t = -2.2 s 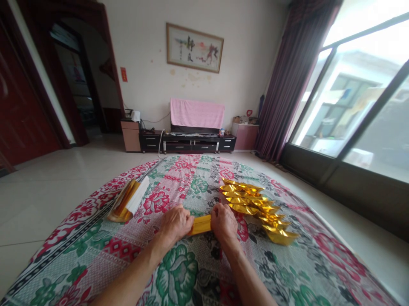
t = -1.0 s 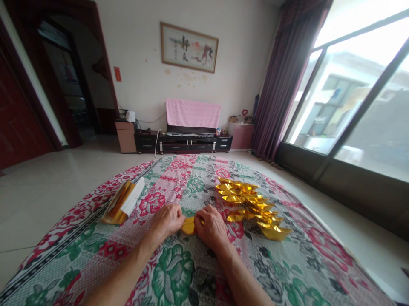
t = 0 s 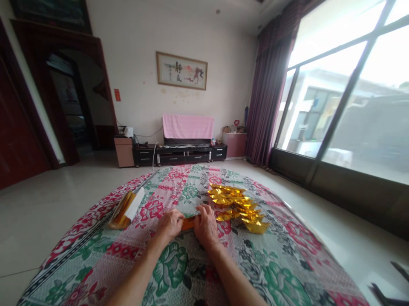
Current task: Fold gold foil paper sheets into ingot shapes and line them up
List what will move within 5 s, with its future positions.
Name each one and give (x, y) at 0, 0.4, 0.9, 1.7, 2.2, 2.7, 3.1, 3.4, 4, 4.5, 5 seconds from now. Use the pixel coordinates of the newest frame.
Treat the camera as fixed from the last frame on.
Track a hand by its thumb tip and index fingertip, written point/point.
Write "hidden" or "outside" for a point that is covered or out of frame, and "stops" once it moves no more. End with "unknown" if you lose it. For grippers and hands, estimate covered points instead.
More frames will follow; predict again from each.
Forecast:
gold foil paper sheet with white back: (189, 224) (196, 210) (197, 215) (195, 217) (195, 219) (193, 217) (193, 217) (194, 216) (198, 212) (197, 209) (190, 214)
left hand: (181, 219)/(185, 217) (184, 209)/(187, 207) unknown
right hand: (200, 216)/(196, 208) (202, 210)/(207, 201) (201, 211)/(208, 199) (196, 213)/(194, 211) (196, 215)/(198, 206) (198, 213)/(199, 207) (199, 213)/(201, 206) (197, 214)/(202, 203) (200, 211)/(210, 200) (199, 209)/(210, 198) (204, 206)/(210, 199)

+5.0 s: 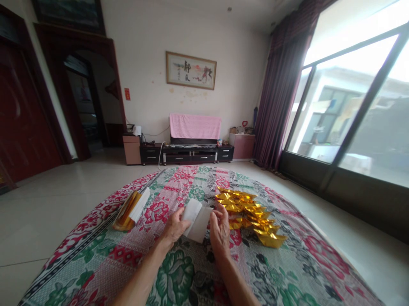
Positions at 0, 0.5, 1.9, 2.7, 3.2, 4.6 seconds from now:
left hand: (192, 222)/(193, 211) (192, 218)/(192, 208) (198, 220)/(199, 209) (198, 223)/(201, 208) (196, 214)/(195, 205) (190, 230)/(196, 225)
right hand: (213, 213)/(219, 204) (202, 221)/(207, 212) (203, 215)/(205, 212) (207, 214)/(204, 212) (207, 215)/(205, 212) (205, 226)/(200, 226)

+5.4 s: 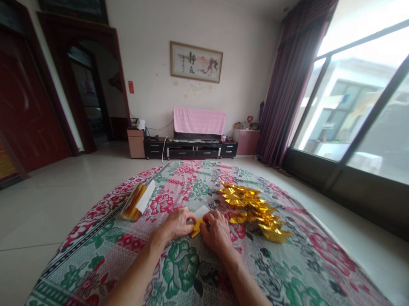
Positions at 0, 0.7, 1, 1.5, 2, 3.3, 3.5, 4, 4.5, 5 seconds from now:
gold foil paper sheet with white back: (198, 220) (197, 222) (198, 221) (199, 221) (204, 228) (202, 219) (202, 218) stops
left hand: (192, 226)/(196, 224) (189, 231)/(194, 232) (191, 232)/(195, 232) (190, 231)/(193, 231) (207, 215)/(210, 216) (195, 226)/(196, 224) (197, 227)/(195, 223) (191, 218)/(193, 215) (190, 216)/(196, 215) (194, 227)/(197, 216)
right hand: (205, 223)/(204, 223) (200, 229)/(199, 230) (202, 234)/(198, 232) (203, 236)/(198, 234) (205, 235)/(198, 231) (207, 234)/(198, 230) (205, 236)/(198, 233) (201, 232)/(198, 231) stops

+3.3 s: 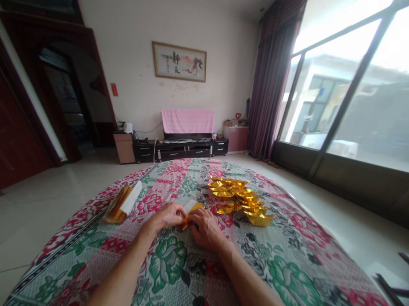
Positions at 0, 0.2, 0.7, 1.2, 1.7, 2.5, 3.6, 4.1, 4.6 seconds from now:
left hand: (182, 221)/(185, 219) (185, 221)/(184, 218) (179, 213)/(181, 211) (178, 212)/(184, 210) (182, 222)/(185, 211) (181, 221)/(185, 223) (183, 228)/(185, 222) stops
right hand: (194, 227)/(185, 224) (193, 228)/(186, 227) (189, 225)/(186, 225) (188, 223)/(184, 227) (188, 222)/(185, 224) (191, 219)/(192, 219) (196, 212)/(194, 216) (201, 211)/(196, 212) (192, 224)/(187, 225)

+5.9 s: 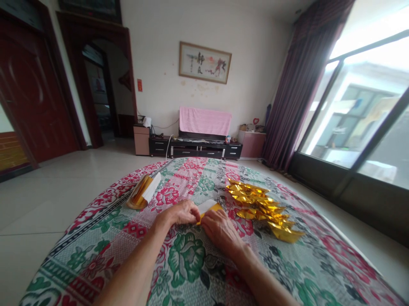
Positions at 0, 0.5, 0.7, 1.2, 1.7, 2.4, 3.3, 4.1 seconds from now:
right hand: (203, 222)/(204, 228) (206, 218)/(205, 224) (206, 217)/(206, 223) (205, 214)/(206, 221) (205, 213)/(207, 221) (206, 212)/(207, 222) (207, 214)/(208, 221) (204, 214)/(202, 218)

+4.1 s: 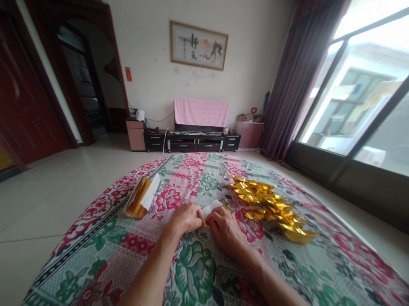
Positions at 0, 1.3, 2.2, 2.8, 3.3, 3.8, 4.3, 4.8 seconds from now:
left hand: (200, 223)/(201, 221) (201, 224)/(201, 223) (201, 213)/(201, 205) (204, 220)/(207, 216) (207, 214)/(209, 216) (205, 208)/(207, 211) (208, 222)/(207, 209) (202, 221)/(206, 215)
right hand: (211, 220)/(208, 224) (223, 225)/(212, 223) (217, 221)/(216, 215) (222, 221)/(217, 211) (218, 220)/(214, 215) (220, 230)/(211, 228) stops

